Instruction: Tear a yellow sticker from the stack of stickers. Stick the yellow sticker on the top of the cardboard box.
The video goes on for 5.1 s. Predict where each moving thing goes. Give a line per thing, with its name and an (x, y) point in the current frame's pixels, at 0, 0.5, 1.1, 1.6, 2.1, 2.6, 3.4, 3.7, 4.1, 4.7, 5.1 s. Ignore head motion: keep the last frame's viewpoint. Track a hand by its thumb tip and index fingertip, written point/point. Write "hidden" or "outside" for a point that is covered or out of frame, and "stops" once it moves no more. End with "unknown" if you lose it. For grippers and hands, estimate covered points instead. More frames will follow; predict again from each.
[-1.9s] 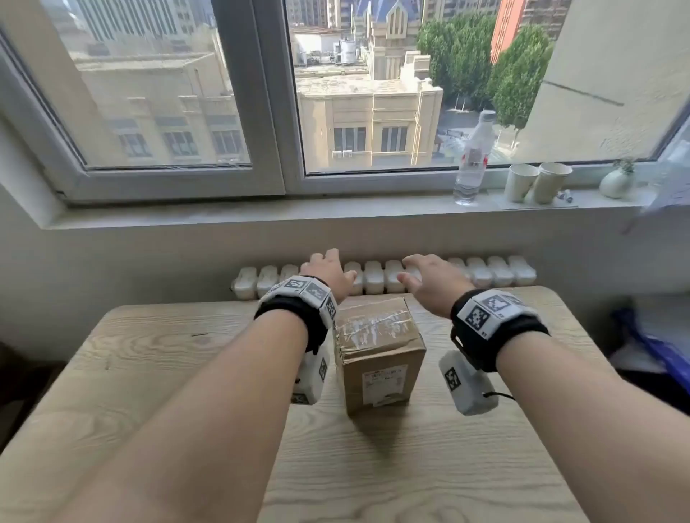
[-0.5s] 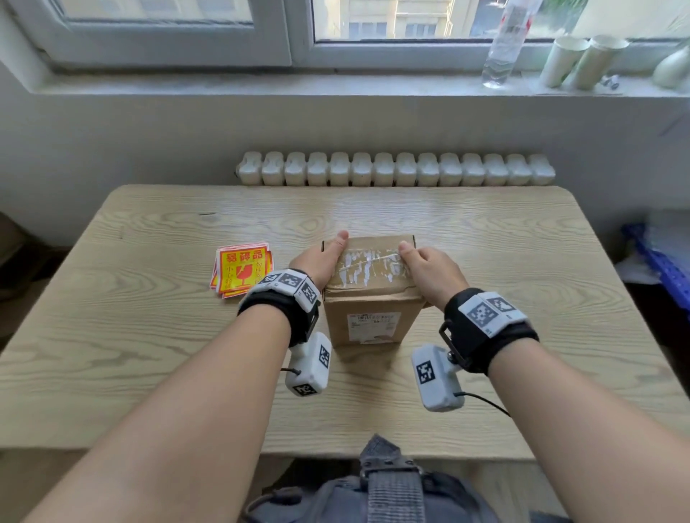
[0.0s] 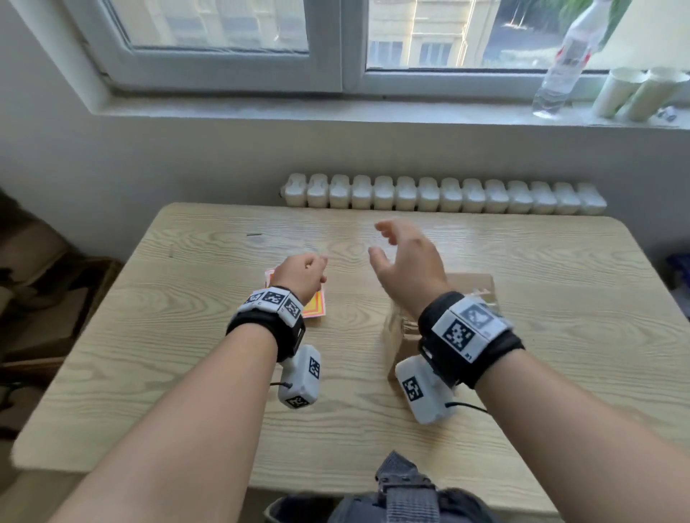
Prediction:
yellow fragile sticker: (308, 299) (292, 292) (296, 293) (294, 280) (294, 276) (301, 287) (326, 266) (320, 273) (315, 263) (341, 238) (443, 257)
white sticker backing paper: hidden hidden hidden hidden hidden (267, 275) (282, 297) (273, 313) (271, 321) stops
left hand: (329, 255)/(332, 277) (267, 290)/(270, 283) (275, 275)/(273, 276) (267, 266)/(260, 263) (272, 250)/(272, 253) (285, 253)/(280, 253) (263, 279)/(270, 277) (267, 276)/(271, 276) (300, 252)/(293, 248) (316, 240)/(308, 241) (415, 257)/(410, 259)
right hand: (372, 246)/(375, 224) (308, 287)/(326, 286) (310, 311)/(324, 308) (292, 256)/(304, 242) (302, 245)/(302, 224) (291, 255)/(285, 246) (344, 249)/(339, 230) (338, 254)/(330, 227) (326, 240)/(314, 211) (375, 240)/(384, 223) (468, 275)/(476, 267)

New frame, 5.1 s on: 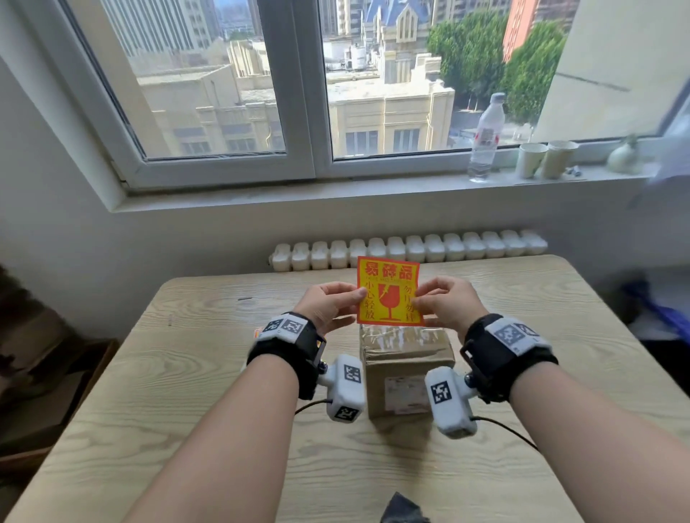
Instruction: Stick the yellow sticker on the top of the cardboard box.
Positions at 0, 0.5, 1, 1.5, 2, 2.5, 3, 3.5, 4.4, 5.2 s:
brown cardboard box: (405, 367) (405, 367) (405, 367) (405, 367) (405, 367) (405, 367) (405, 367) (407, 365) (391, 286) (388, 285)
yellow fragile sticker: (388, 291) (404, 325) (402, 329) (403, 329) (407, 329) (406, 335) (408, 337) (406, 339) (391, 264) (389, 264)
left hand: (367, 294)/(363, 295) (380, 330)/(363, 320) (380, 333)/(366, 326) (383, 333)/(364, 315) (395, 337)/(360, 308) (393, 301)/(380, 317) (390, 308)/(393, 303) (386, 317)/(390, 307) (365, 265)/(359, 256) (368, 265)/(358, 257)
right hand: (414, 306)/(417, 298) (429, 330)/(430, 326) (423, 332)/(424, 326) (403, 348)/(434, 308) (424, 324)/(446, 301) (415, 299)/(425, 315) (414, 304)/(406, 301) (414, 313)/(408, 310) (420, 254)/(411, 266) (413, 254)/(409, 263)

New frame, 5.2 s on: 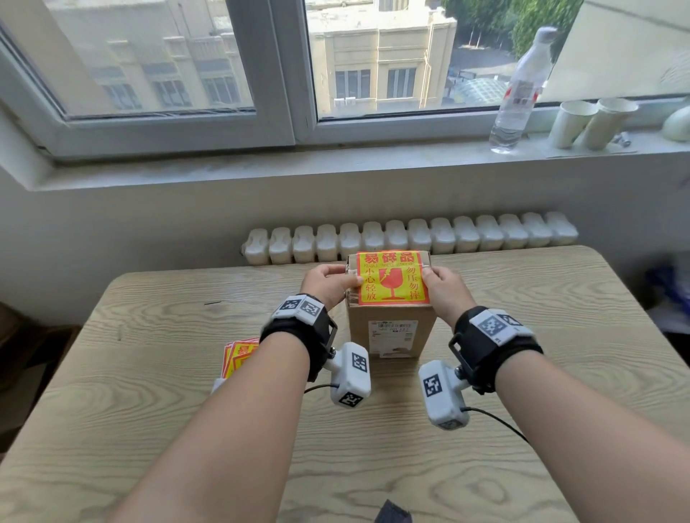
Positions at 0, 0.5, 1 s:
brown cardboard box: (390, 306) (392, 310) (395, 336)
yellow fragile sticker: (391, 277) (392, 279) (395, 296)
left hand: (364, 281)/(351, 269) (356, 283)/(345, 275) (348, 323)/(351, 314)
right hand: (425, 266)/(417, 273) (433, 261)/(432, 264) (444, 291)/(439, 295)

